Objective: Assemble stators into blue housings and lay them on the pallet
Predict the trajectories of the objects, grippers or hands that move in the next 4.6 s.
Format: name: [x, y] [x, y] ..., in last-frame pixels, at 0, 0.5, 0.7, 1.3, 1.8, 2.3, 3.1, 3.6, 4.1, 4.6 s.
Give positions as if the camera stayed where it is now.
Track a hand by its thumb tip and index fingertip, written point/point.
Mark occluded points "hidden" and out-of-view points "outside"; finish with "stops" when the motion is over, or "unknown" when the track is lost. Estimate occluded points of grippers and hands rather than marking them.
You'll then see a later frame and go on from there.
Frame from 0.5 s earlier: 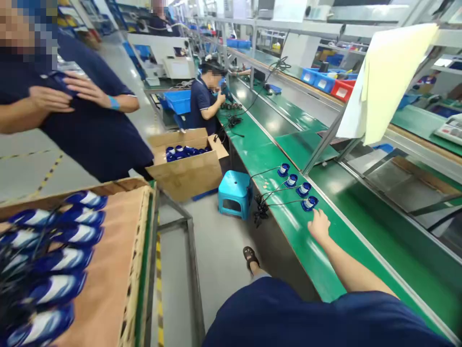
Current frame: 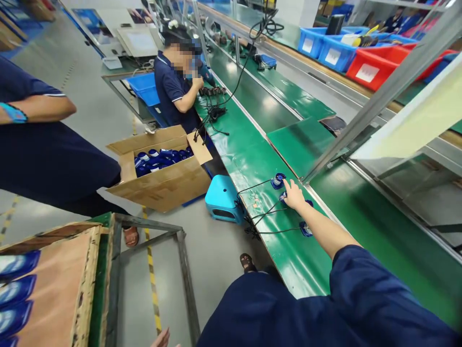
pair of blue housings with black cords: [280, 187] [277, 187] [272, 186] [217, 222] [175, 266] outside hidden hidden hidden hidden
right hand: [284, 196]/[285, 180] [276, 185]/[279, 184] [271, 188]/[274, 188] [216, 237]/[220, 234] [142, 318]/[152, 306] unknown

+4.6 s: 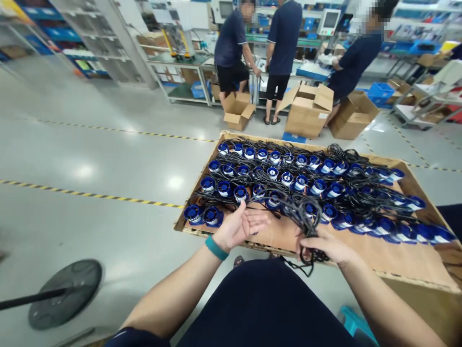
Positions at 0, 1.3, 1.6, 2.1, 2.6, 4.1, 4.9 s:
pair of blue housings with black cords: [242, 224] [232, 222] [235, 221] [239, 221] [246, 223] hidden hidden
left hand: [246, 203]/[262, 216] [249, 231]/[244, 215] [250, 229]/[244, 214] [253, 227]/[247, 215] [260, 229]/[252, 203] unknown
right hand: [301, 241]/[297, 236] [229, 202]/[226, 189] [226, 208]/[229, 202] [237, 208]/[237, 198] [292, 230]/[286, 225] unknown

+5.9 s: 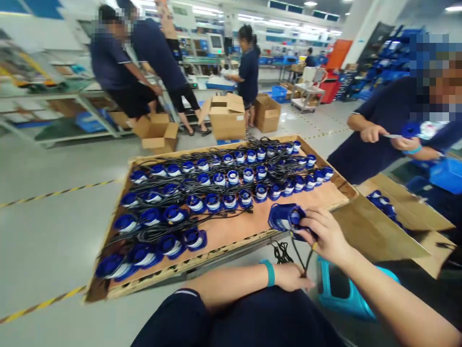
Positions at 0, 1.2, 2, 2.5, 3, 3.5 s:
pair of blue housings with black cords: [287, 218] [221, 213] [239, 216] [237, 217] [218, 217] [213, 225]
right hand: [299, 233]/[298, 227] [248, 221]/[245, 208] [267, 224]/[263, 233] [271, 231]/[266, 231] [269, 207]/[267, 205] [211, 208]/[203, 207]

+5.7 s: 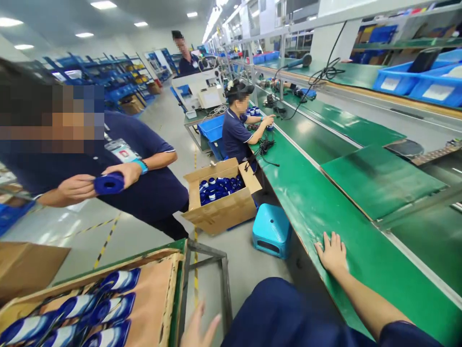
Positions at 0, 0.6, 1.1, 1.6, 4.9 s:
pair of blue housings with black cords: hidden hidden [262, 128] [262, 128] [282, 148]
light blue plastic stool: [272, 229] [269, 230] [268, 237] [267, 243] [267, 243]
left hand: [213, 314]/[205, 294] [264, 198]/[263, 194] unknown
right hand: [317, 244]/[325, 235] [312, 212]/[323, 207] [269, 161]/[276, 156] [264, 166]/[270, 166] [283, 148]/[285, 146]

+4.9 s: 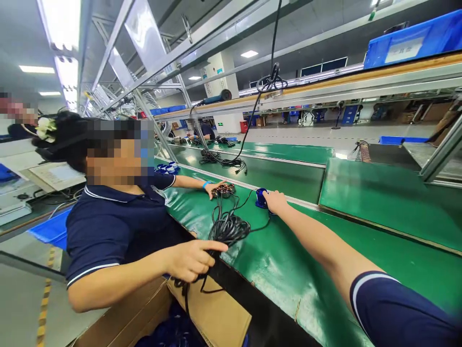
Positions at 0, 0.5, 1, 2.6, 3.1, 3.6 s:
pair of blue housings with black cords: [262, 199] [351, 250] outside hidden hidden hidden
right hand: [267, 198]/[266, 193] [357, 256]/[355, 252] outside unknown

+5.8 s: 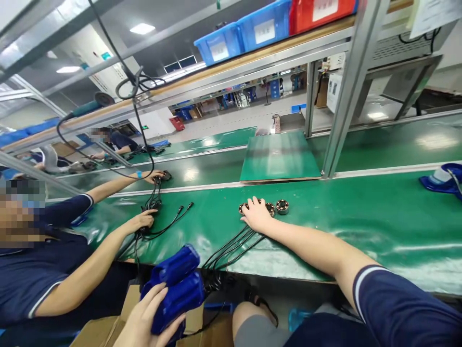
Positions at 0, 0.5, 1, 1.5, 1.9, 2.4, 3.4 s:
bunch of empty blue housings: [173, 287] [217, 213] [228, 208] [223, 213] stops
bunch of stators with black cords: [264, 208] [265, 207] [265, 207] [271, 210] [272, 219] [273, 221] [275, 225]
left hand: [184, 307]/[176, 281] [226, 219]/[224, 204] [234, 215]/[226, 195] [257, 297]/[240, 289] [296, 300]/[299, 307] [257, 299]/[259, 299] [296, 292]/[291, 297]
right hand: [242, 219]/[243, 208] [249, 247]/[250, 228] [232, 267]/[238, 253] [261, 287]/[267, 265] [281, 242]/[280, 235] [298, 227]/[289, 215] [288, 222]/[286, 213]

